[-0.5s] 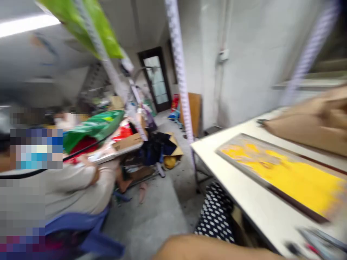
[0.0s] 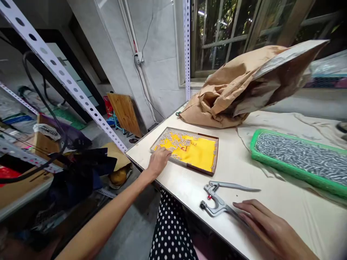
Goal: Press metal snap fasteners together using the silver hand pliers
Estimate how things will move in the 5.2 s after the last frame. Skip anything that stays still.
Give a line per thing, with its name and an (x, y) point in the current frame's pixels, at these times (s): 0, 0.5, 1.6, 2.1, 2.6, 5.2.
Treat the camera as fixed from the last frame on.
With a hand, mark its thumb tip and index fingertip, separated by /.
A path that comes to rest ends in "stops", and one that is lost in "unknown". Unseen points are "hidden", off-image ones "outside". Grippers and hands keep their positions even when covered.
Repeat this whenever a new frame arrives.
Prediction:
silver hand pliers: (222, 200) (224, 200) (217, 197) (215, 196) (215, 196) hidden
left hand: (171, 155)/(172, 155) (176, 153)/(176, 156) (216, 202)/(209, 204) (217, 208)/(209, 209) (216, 211)/(208, 211) unknown
right hand: (246, 218)/(234, 209) (238, 214)/(227, 203) (237, 211)/(235, 214) (235, 211)/(235, 213) (234, 212)/(235, 212) unknown

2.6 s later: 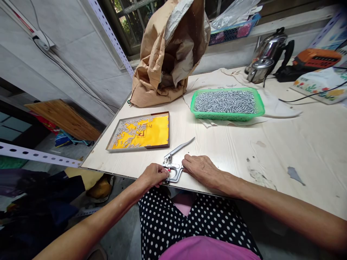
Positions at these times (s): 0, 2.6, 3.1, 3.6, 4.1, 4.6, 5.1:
silver hand pliers: (176, 163) hidden hidden (176, 171) (179, 160) (182, 155) (179, 155)

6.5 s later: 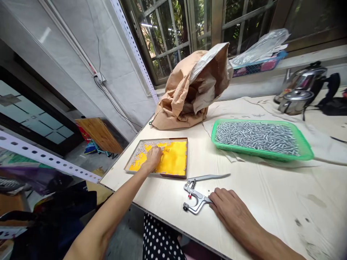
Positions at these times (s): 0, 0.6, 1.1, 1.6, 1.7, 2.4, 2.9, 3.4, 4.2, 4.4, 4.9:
silver hand pliers: (199, 194) (200, 193) (202, 193) (201, 196) (202, 198) (203, 196) (201, 199) (201, 199) (206, 205) stops
small metal snap fastener: hidden (188, 193) (191, 200) (191, 204) (190, 205) (191, 209) (192, 211) (192, 213) (193, 214) (192, 212) (190, 207)
left hand: (161, 152)/(160, 154) (190, 195)/(186, 198) (190, 201)/(189, 204) (193, 206)/(188, 211) (193, 207)/(188, 212) (203, 231)/(209, 231) (193, 209)/(190, 212) (194, 210)/(190, 215) (188, 213)/(188, 219) (184, 209)/(184, 212) (191, 208)/(189, 213)
right hand: (212, 199)/(212, 204) (215, 199)/(214, 206) (217, 199)/(216, 205) (211, 202)/(214, 204) (212, 199)/(214, 199) (211, 178)/(210, 181) (215, 179)/(213, 182) (216, 179)/(213, 182) (230, 219)/(227, 227) (226, 215)/(224, 221) (228, 218)/(224, 224)

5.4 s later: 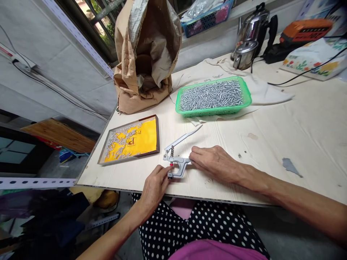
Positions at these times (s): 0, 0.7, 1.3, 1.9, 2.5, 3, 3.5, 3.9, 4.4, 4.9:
silver hand pliers: (179, 156) (178, 162) (177, 165) (179, 166) (178, 167) (179, 168) (186, 167) (187, 164) (175, 170) (173, 170)
small metal snap fastener: (165, 174) (168, 170) (171, 176) (171, 178) (171, 178) hidden hidden hidden hidden hidden
left hand: (170, 173)/(174, 168) (169, 171)/(168, 173) (173, 175)/(170, 180) (173, 179)/(171, 181) (173, 178)/(171, 182) (172, 175)/(172, 165) (188, 173)/(187, 164) (186, 172)/(185, 164) (206, 201)/(200, 179) (209, 212)/(197, 178)
right hand: (195, 159)/(197, 164) (199, 164)/(196, 172) (197, 167)/(195, 174) (191, 174)/(184, 151) (192, 173)/(188, 153) (192, 173)/(192, 160) (193, 171)/(193, 163) (192, 171)/(191, 162) (186, 149)/(187, 148) (161, 185)/(164, 184)

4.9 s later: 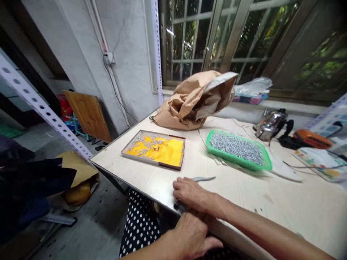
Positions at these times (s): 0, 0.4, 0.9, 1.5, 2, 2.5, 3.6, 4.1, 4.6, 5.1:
silver hand pliers: (190, 191) (188, 182) (188, 183) (188, 181) (190, 181) (188, 185) (186, 192) (194, 194) (196, 194) (193, 186)
small metal snap fastener: hidden hidden hidden hidden (179, 187) (180, 192) (178, 200) hidden hidden hidden
left hand: (223, 250)/(215, 210) (215, 224)/(212, 205) (158, 146)/(158, 149) (157, 147)/(158, 149) (181, 185)/(176, 189) (186, 192)/(177, 196) (181, 203)/(175, 204) (191, 202)/(191, 190) (199, 201)/(197, 191) (201, 203)/(202, 189)
right hand: (177, 199)/(179, 200) (212, 136)/(210, 131) (198, 185)/(195, 183) (197, 189)/(196, 190) (206, 190)/(202, 196) (202, 193)/(201, 198) (198, 205)/(197, 178) (197, 202)/(199, 188) (203, 202)/(205, 195) (204, 190)/(203, 177)

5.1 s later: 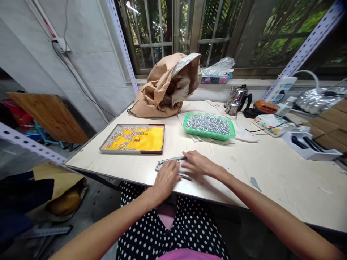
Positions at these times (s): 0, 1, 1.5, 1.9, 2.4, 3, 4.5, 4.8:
silver hand pliers: (173, 165) (165, 171) (169, 169) (172, 167) (174, 165) stops
left hand: (181, 177)/(181, 166) (197, 201)/(189, 183) (192, 188)/(191, 183) (162, 170)/(163, 172) (156, 161)/(158, 164) (140, 131)/(140, 134) (142, 147)/(142, 150) (147, 146)/(148, 148)
right hand: (183, 166)/(182, 156) (154, 174)/(156, 174) (172, 161)/(173, 164) (183, 177)/(183, 176) (186, 173)/(187, 174) (185, 172)/(185, 174) (182, 170)/(184, 172) (183, 170)/(184, 172)

